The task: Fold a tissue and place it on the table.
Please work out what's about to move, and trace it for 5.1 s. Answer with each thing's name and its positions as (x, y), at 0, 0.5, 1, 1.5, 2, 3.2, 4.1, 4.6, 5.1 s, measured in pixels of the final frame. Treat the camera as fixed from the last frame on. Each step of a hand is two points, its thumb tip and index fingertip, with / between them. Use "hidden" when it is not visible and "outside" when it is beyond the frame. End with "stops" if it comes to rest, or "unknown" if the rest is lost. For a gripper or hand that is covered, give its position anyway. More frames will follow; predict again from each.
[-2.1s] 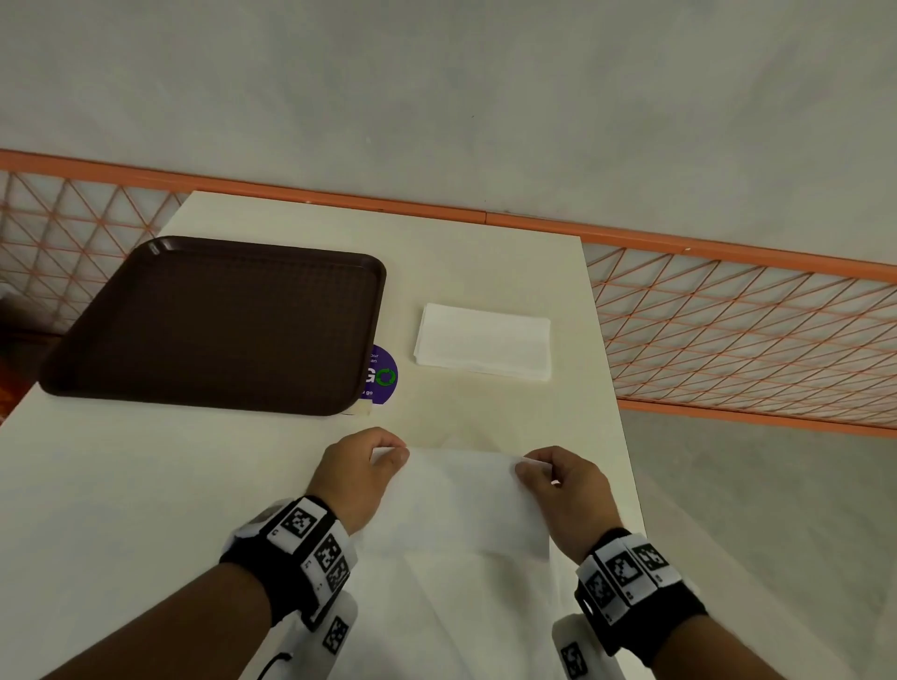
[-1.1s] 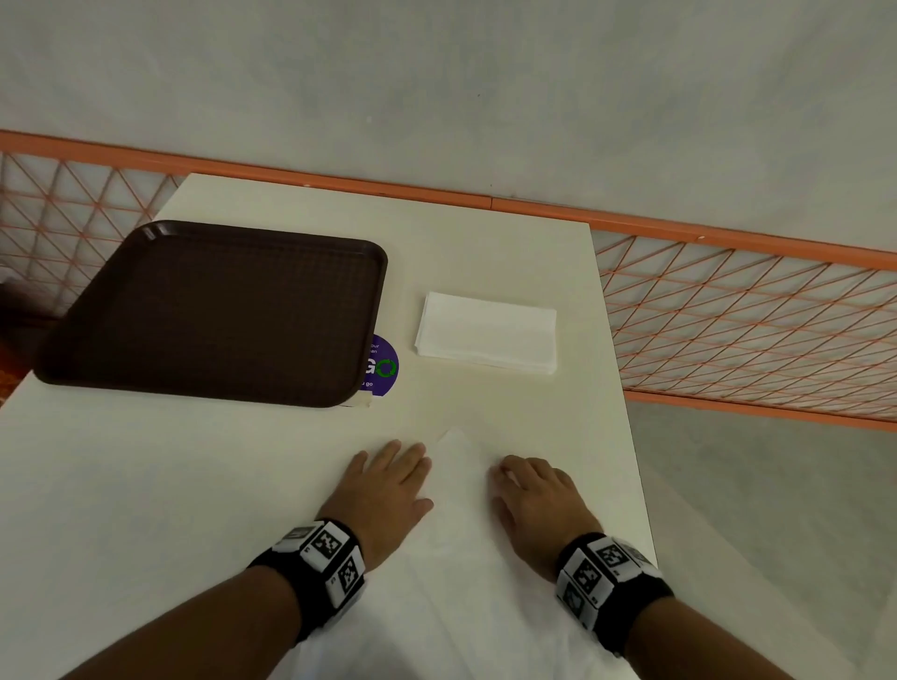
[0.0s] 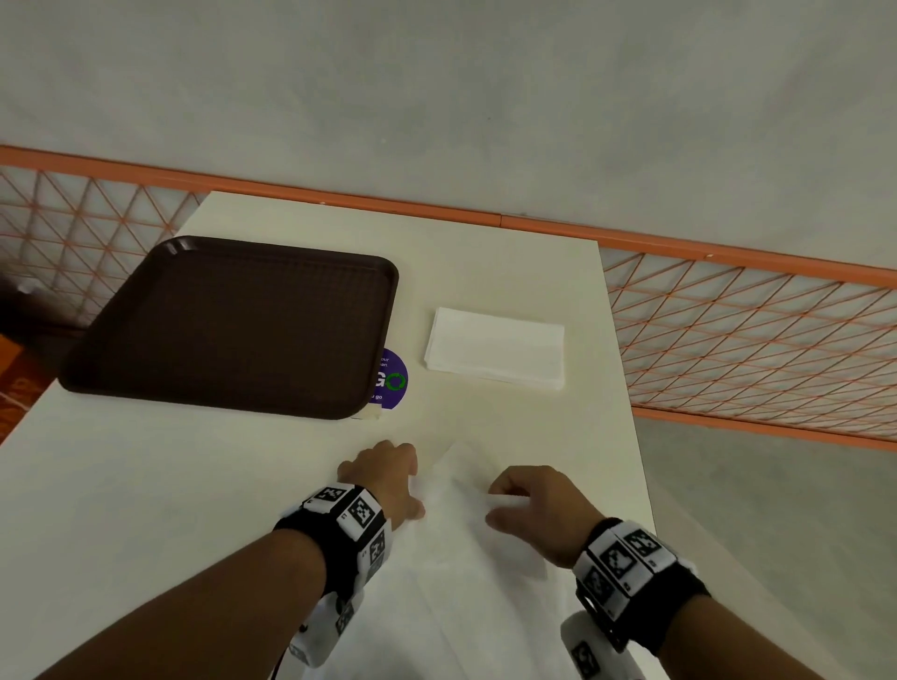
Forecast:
white paper tissue: (460, 522) (472, 481) (476, 432) (501, 344) stops
white paper tissue: hidden hidden hidden (461, 534) (461, 534) (457, 574) (453, 513) (466, 504) (473, 474)
left hand: (426, 506)/(411, 471) (423, 445)/(423, 445) (419, 400)/(425, 410) (446, 314)/(435, 328) (443, 315)/(428, 326) (463, 534)/(475, 464) (388, 451)/(394, 458) (409, 468)/(411, 441) (407, 454)/(408, 452)
right hand: (489, 516)/(489, 505) (528, 463)/(526, 467) (530, 436)/(527, 448) (553, 339)/(559, 361) (549, 343)/(562, 353) (484, 546)/(477, 546) (517, 515)/(509, 508) (524, 491)/(533, 462) (538, 490)/(544, 491)

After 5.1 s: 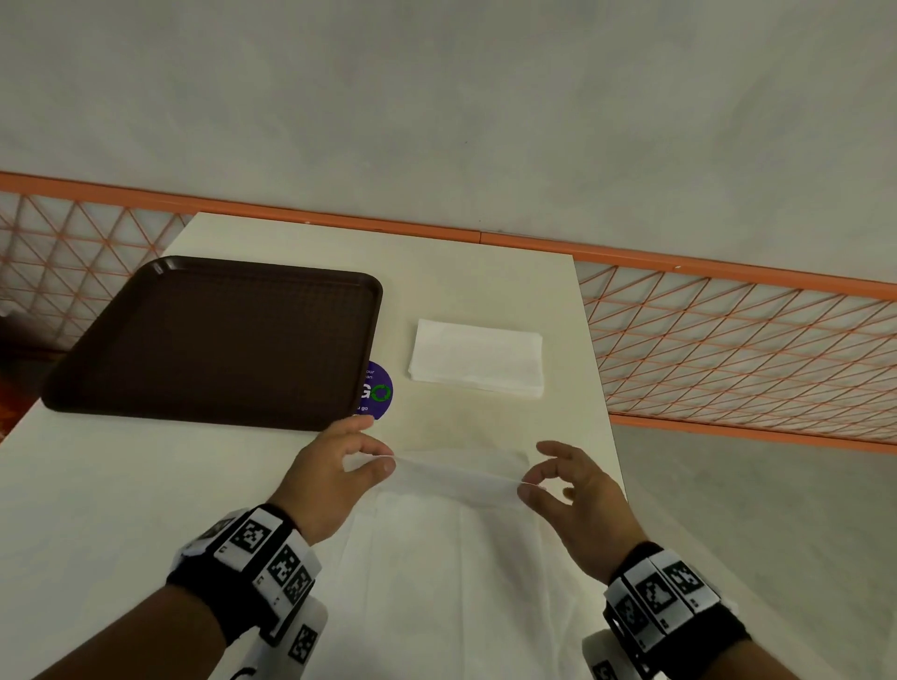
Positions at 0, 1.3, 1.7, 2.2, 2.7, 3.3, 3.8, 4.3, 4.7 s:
white paper tissue: (457, 480) (451, 507) (451, 502) (454, 505) (456, 471) (463, 459) (471, 388) (482, 349) (477, 354)
left hand: (392, 460)/(393, 459) (431, 515)/(426, 502) (420, 486)/(413, 451) (412, 485)/(403, 464) (407, 451)/(416, 447) (401, 460)/(411, 458) (415, 381)/(423, 386) (427, 336)/(422, 344) (422, 338)/(415, 346)
right hand: (519, 491)/(524, 491) (467, 518)/(464, 505) (499, 490)/(495, 470) (492, 484)/(496, 480) (506, 447)/(499, 447) (512, 476)/(506, 471) (520, 399)/(516, 407) (531, 349)/(530, 358) (519, 362)/(531, 375)

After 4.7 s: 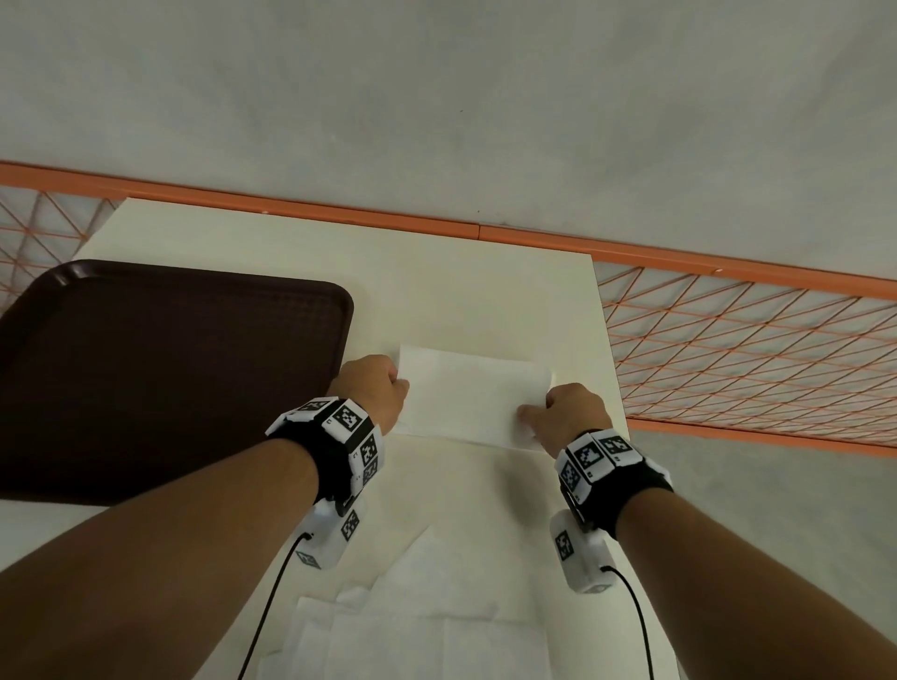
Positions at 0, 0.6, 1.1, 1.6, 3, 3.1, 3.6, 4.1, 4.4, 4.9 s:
white paper tissue: (442, 649) (442, 649) (442, 649) (442, 649) (431, 567) (430, 558) (452, 524) (455, 501) (445, 526) (434, 573)
left hand: (400, 377)/(391, 388) (402, 376)/(377, 370) (453, 669)/(447, 602) outside/(439, 616) (376, 547)/(371, 501) (352, 540)/(344, 484) (376, 587)/(377, 538) (368, 565)/(371, 557) (362, 525)/(371, 521) (362, 557)/(354, 562)
right hand: (525, 408)/(540, 426) (537, 398)/(574, 407) (495, 599)/(501, 611) (521, 661)/(529, 670) outside outside/(547, 667) (538, 615)/(542, 577) (543, 599)/(544, 602) (545, 579)/(543, 590) (503, 585)/(515, 599)

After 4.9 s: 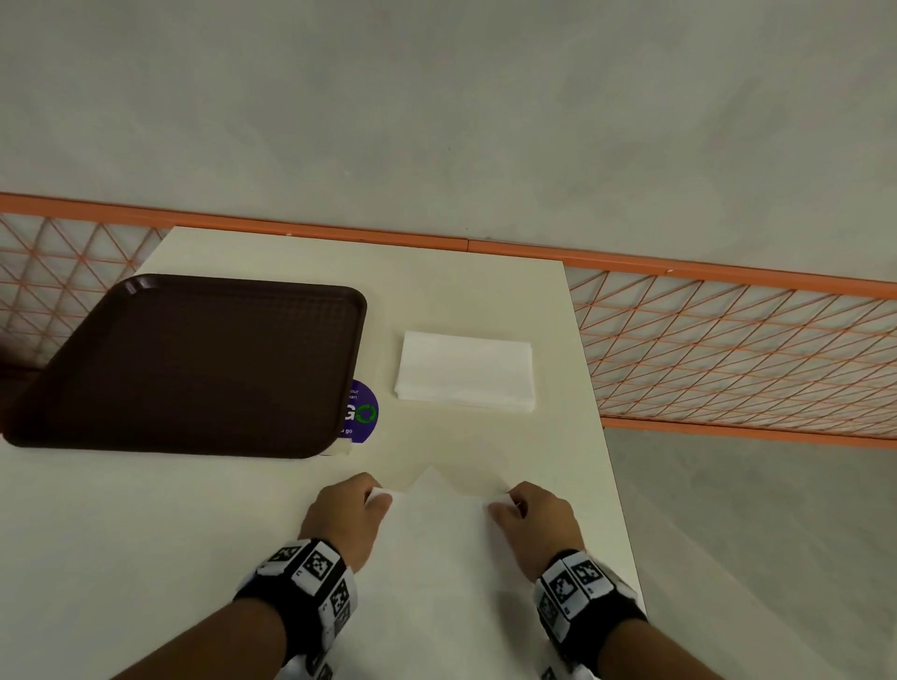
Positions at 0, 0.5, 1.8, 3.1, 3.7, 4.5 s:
white paper tissue: (440, 540) (444, 522) (457, 523) (467, 387) (468, 368) (466, 371)
left hand: (384, 484)/(377, 492) (394, 457)/(392, 444) (411, 504)/(402, 486) (404, 371)/(387, 390) (415, 352)/(403, 361) (462, 552)/(461, 523)
right hand: (495, 503)/(505, 514) (494, 489)/(502, 456) (490, 508)/(493, 505) (524, 391)/(529, 393) (519, 361)/(532, 365) (499, 523)/(504, 523)

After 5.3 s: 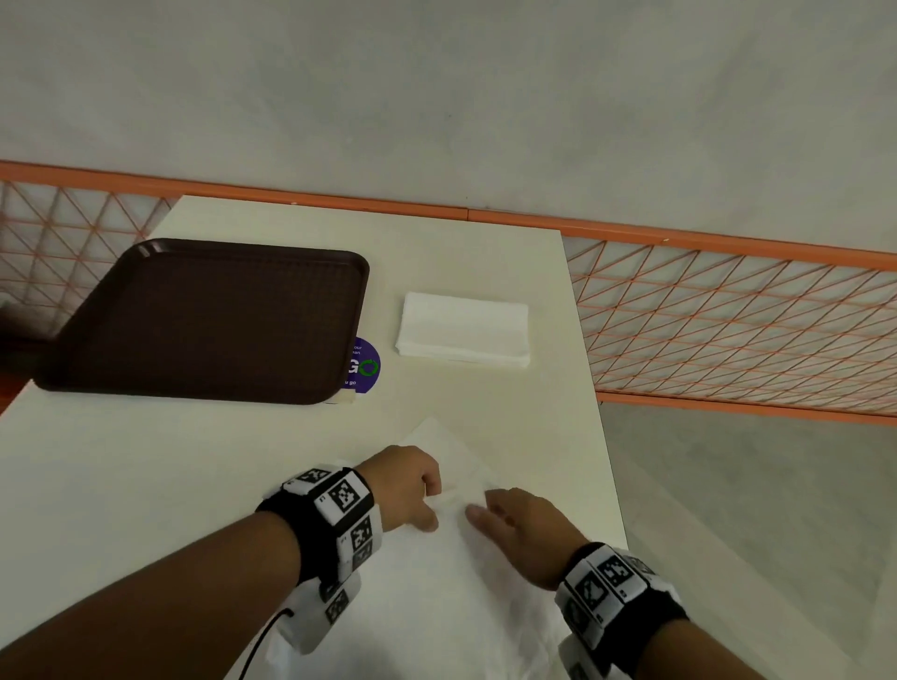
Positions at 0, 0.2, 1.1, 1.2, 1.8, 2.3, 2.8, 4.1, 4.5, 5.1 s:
white paper tissue: (435, 540) (430, 535) (415, 480) (418, 474) (430, 461) (451, 470) (449, 451) (443, 400) (445, 405) (446, 398)
left hand: (439, 524)/(437, 494) (441, 513)/(434, 485) (394, 406)/(394, 412) (397, 399)/(398, 403) (422, 387)/(413, 399) (377, 367)/(367, 404) (391, 384)/(396, 381) (375, 371)/(379, 354) (377, 372)/(381, 353) (378, 365)/(381, 360)
right hand: (465, 507)/(485, 532) (475, 510)/(478, 520) (469, 498)/(490, 507) (471, 496)/(493, 507) (489, 434)/(489, 408) (498, 413)/(477, 402) (509, 410)/(493, 387) (520, 355)/(521, 343) (515, 377)/(515, 352) (515, 382)/(517, 383)

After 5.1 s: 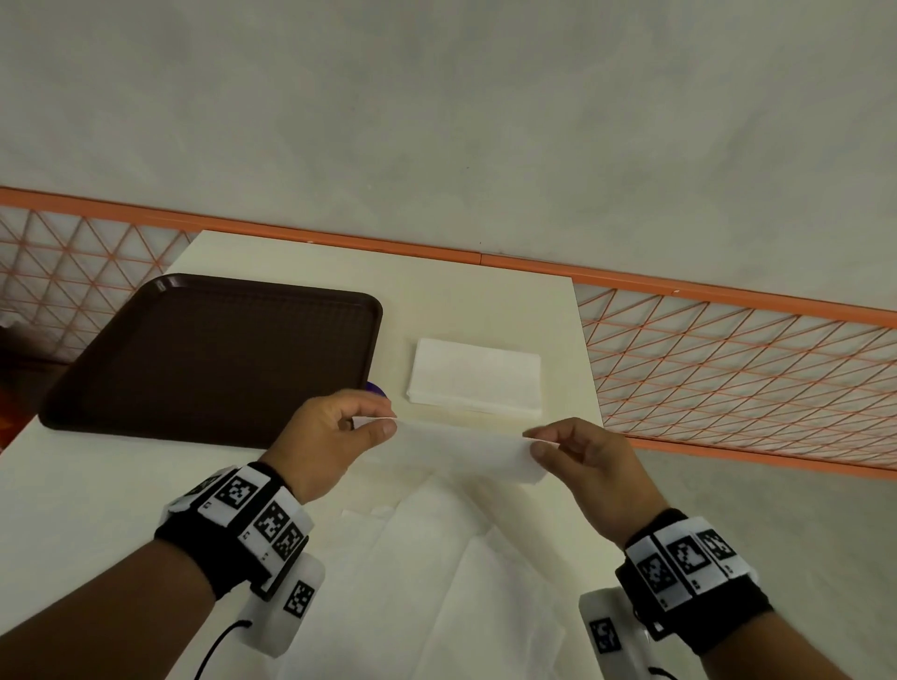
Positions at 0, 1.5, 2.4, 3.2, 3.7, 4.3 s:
white paper tissue: (455, 449) (442, 545) (452, 544) (480, 457) (467, 392) (476, 377)
left hand: (393, 424)/(397, 420) (415, 526)/(403, 498) (417, 525)/(420, 496) (426, 436)/(429, 437) (415, 374)/(411, 391) (426, 354)/(408, 365)
right hand: (533, 448)/(535, 451) (481, 544)/(487, 516) (481, 526)/(491, 532) (529, 420)/(528, 420) (522, 386)/(522, 394) (527, 367)/(532, 376)

